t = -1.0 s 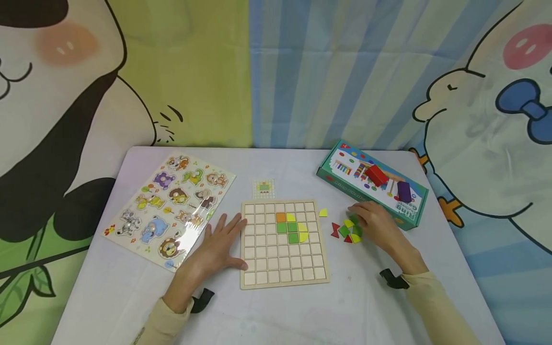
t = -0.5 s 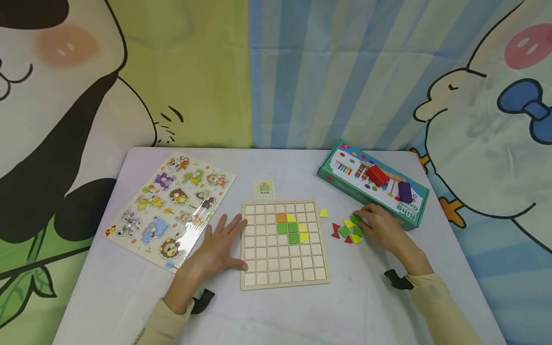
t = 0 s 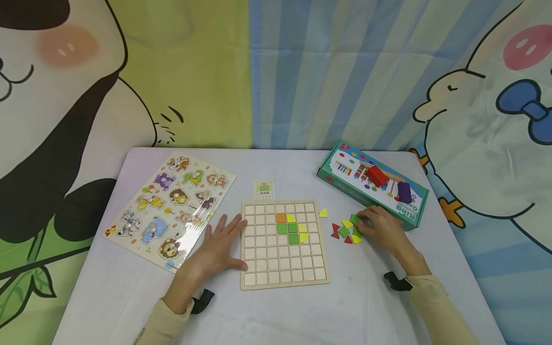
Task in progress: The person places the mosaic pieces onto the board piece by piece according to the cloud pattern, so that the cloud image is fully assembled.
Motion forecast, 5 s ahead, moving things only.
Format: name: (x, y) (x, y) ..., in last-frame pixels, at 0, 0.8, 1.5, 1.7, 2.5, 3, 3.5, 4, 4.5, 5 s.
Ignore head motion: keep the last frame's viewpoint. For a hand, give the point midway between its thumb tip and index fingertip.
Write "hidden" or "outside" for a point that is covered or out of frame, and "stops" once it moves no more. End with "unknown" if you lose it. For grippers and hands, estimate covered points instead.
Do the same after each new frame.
green square tile: (354, 218) (306, 218) (284, 240) stops
right hand: (355, 223) (307, 222) (282, 244) (282, 244) (281, 245) (286, 241) (318, 217) (323, 216) (324, 216) (320, 212)

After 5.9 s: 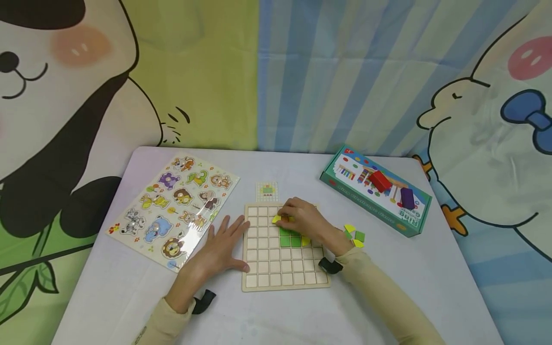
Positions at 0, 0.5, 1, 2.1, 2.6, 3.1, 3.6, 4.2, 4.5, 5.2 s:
green square tile: (360, 236) (360, 236) (360, 236) (360, 236) (360, 236) (360, 236) (360, 236) (360, 233) (356, 226) (305, 221)
right hand: (275, 222) (271, 223) (271, 222) (285, 217) (332, 217) (358, 230) (362, 239) (362, 238) (359, 233) (309, 225)

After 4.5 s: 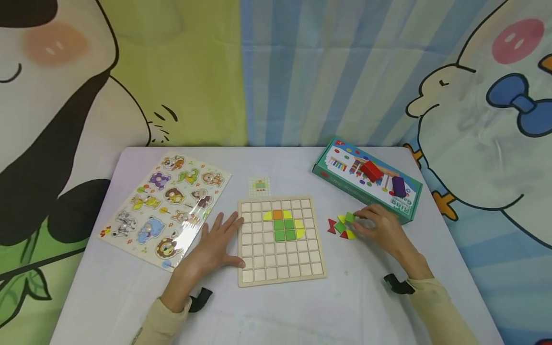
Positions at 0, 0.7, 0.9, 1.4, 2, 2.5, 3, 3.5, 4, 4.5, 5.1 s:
green square tile: (349, 218) (298, 214) (282, 220) (269, 225) stops
green square tile: (340, 227) (340, 227) (340, 227) (340, 227) (340, 227) (340, 227) (340, 227) (340, 228) (339, 225) (337, 224) (315, 218)
right hand: (352, 224) (302, 218) (284, 224) (269, 228) (268, 229) (292, 219) (331, 218) (341, 229) (339, 228) (339, 228) (316, 223)

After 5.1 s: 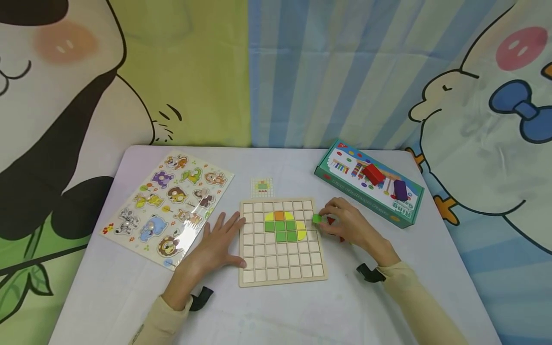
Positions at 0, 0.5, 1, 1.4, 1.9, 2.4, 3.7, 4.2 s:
green square tile: (317, 219) (277, 228) (271, 236) stops
right hand: (318, 224) (278, 231) (270, 240) (269, 240) (271, 237) (310, 224) (346, 226) (347, 226)

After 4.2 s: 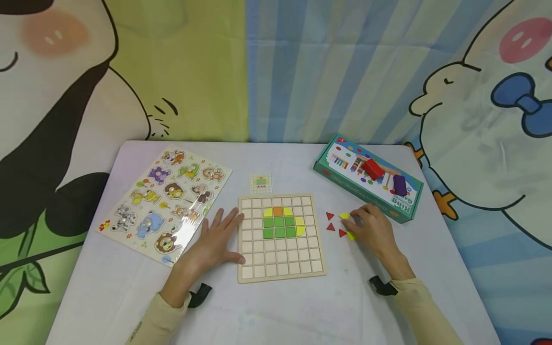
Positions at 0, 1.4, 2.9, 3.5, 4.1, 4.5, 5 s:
yellow quarter-circle tile: (345, 216) (322, 207) (258, 223) stops
right hand: (346, 222) (324, 211) (258, 226) (276, 220) (344, 235) (351, 239) (352, 236)

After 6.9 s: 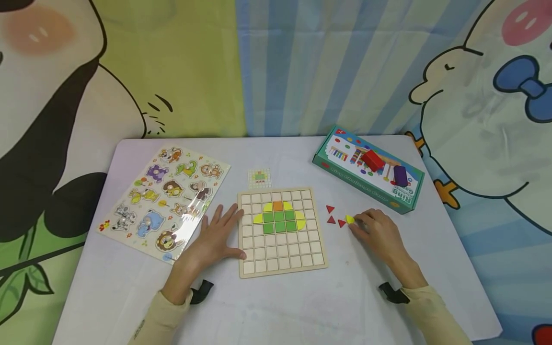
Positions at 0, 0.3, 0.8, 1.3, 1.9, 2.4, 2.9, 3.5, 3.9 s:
yellow quarter-circle tile: (350, 219) (349, 217) (308, 208) (262, 225) (258, 229) stops
right hand: (352, 225) (350, 223) (308, 213) (262, 228) (258, 232) (256, 233) (261, 231) (289, 219) (332, 215)

